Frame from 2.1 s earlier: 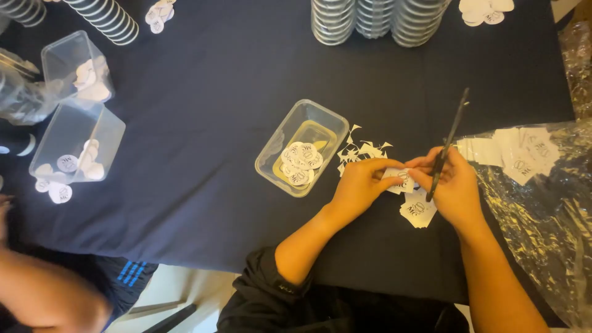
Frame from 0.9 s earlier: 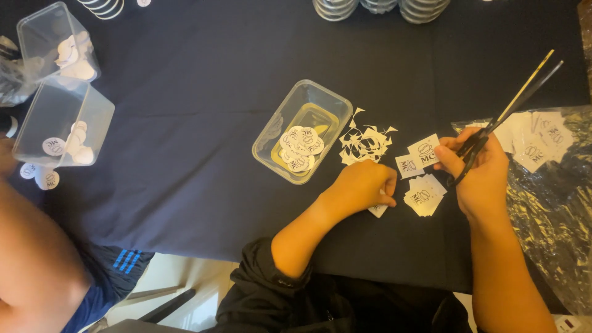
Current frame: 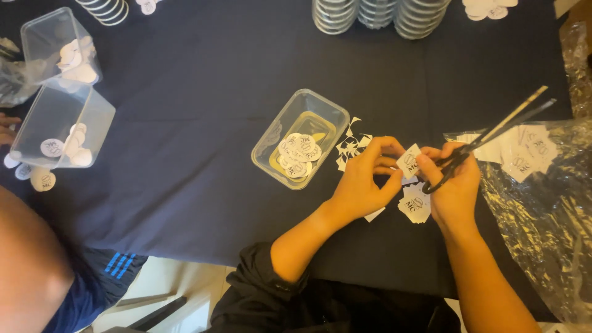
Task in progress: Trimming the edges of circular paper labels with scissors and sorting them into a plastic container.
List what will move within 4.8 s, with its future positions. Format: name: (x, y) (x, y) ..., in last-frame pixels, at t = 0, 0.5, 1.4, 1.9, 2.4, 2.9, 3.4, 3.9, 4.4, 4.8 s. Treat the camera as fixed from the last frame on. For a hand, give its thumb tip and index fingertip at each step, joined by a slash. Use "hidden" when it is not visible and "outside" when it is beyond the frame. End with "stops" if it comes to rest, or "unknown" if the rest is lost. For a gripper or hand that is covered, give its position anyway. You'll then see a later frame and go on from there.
black-handled scissors: (474, 146) (448, 148) (392, 167) (390, 165) (395, 164) (397, 163) (394, 168) (393, 173) (398, 173) (399, 173)
white MC logo paper label: (411, 161) (386, 143) (377, 134) (384, 133) (374, 139) (376, 135) (377, 138) (372, 135) (382, 142) (386, 148)
left hand: (402, 172)/(401, 147) (380, 148)/(387, 137) (372, 142)/(361, 127) (369, 137)/(371, 127) (370, 142)/(370, 132) (375, 143)/(365, 129) (378, 142)/(374, 132) (368, 140)/(362, 124) (382, 147)/(371, 130) (390, 155)/(380, 138)
right hand: (418, 154)/(439, 154) (403, 165)/(417, 157) (372, 197)/(370, 184) (373, 192)/(372, 180) (376, 187)/(372, 176) (379, 185)/(372, 177) (378, 191)/(368, 185) (369, 201)/(372, 189) (376, 197)/(376, 189) (375, 198)/(376, 193)

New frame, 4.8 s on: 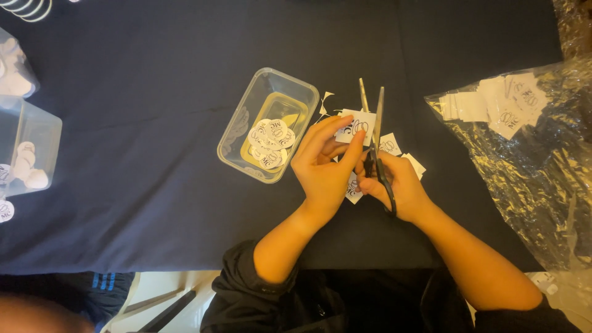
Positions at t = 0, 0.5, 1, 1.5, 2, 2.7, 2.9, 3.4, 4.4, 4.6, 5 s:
black-handled scissors: (376, 150) (378, 149) (378, 151) (378, 151) (379, 150) (383, 145) (384, 146) (389, 146) stops
right hand: (352, 181)/(355, 173) (355, 179)/(358, 174) (356, 180)/(363, 182) (353, 184)/(363, 181) (359, 183)/(363, 174) (367, 180)/(374, 177) (370, 178)/(378, 177) (377, 175)/(382, 173) (382, 174)/(388, 173) (380, 175)/(385, 173) (375, 173)/(378, 172)

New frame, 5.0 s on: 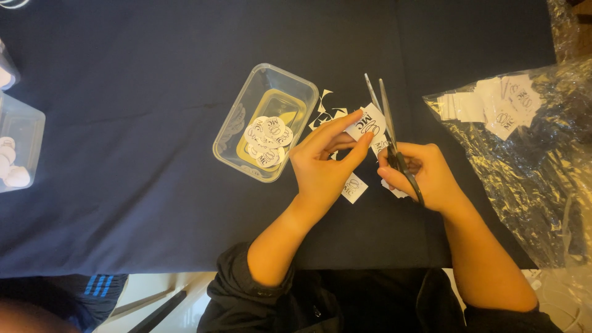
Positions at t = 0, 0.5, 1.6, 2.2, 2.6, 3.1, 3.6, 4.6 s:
left hand: (370, 138)/(356, 112) (368, 137)/(357, 111) (364, 134)/(353, 106) (366, 133)/(353, 106) (364, 134)/(351, 106) (359, 127)/(344, 100) (366, 133)/(357, 111) (361, 130)/(343, 104)

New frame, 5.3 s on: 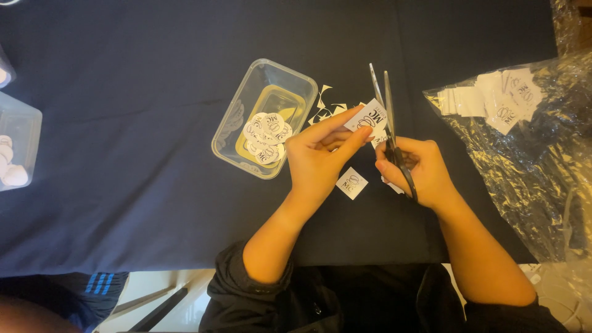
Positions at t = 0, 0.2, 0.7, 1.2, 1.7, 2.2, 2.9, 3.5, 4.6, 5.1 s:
left hand: (369, 132)/(358, 106) (367, 132)/(354, 101) (366, 131)/(355, 101) (365, 132)/(354, 99) (364, 133)/(356, 101) (361, 131)/(354, 100) (352, 123)/(348, 91) (379, 137)/(359, 114) (374, 138)/(357, 110) (365, 132)/(352, 103)

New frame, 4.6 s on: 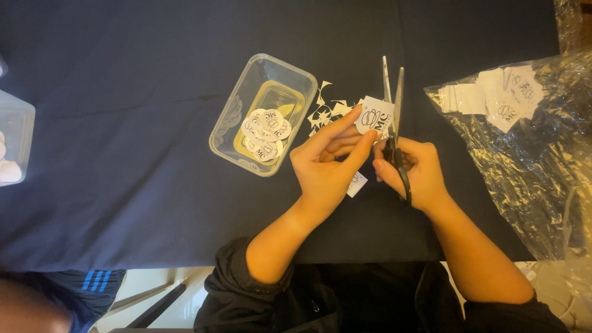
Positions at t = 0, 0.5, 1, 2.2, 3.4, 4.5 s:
left hand: (375, 135)/(358, 107) (365, 130)/(353, 99) (365, 131)/(356, 100) (360, 128)/(356, 99) (361, 125)/(355, 103) (358, 122)/(353, 106)

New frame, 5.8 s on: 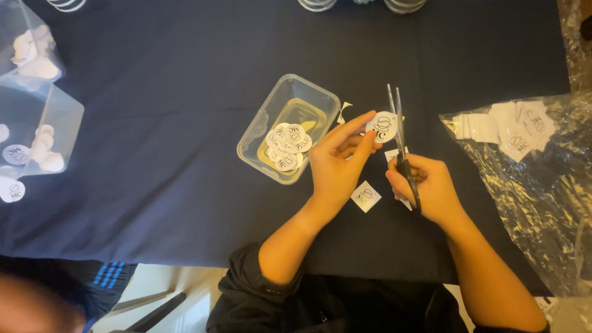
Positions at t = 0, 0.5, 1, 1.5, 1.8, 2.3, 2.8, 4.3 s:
white MC logo paper label: (382, 127) (382, 126) (389, 133) (392, 134) (395, 135) (392, 135) (389, 136) (386, 143)
left hand: (373, 134)/(371, 110) (375, 135)/(371, 110) (379, 142)/(373, 116) (384, 146)/(379, 123) (387, 147)/(383, 124) (386, 145)/(382, 122) (379, 143)/(374, 119) (377, 145)/(379, 126)
right hand: (386, 172)/(389, 177) (385, 172)/(387, 177) (383, 177)/(386, 177) (384, 181)/(387, 179) (387, 181)/(390, 180) (392, 180)/(396, 179) stops

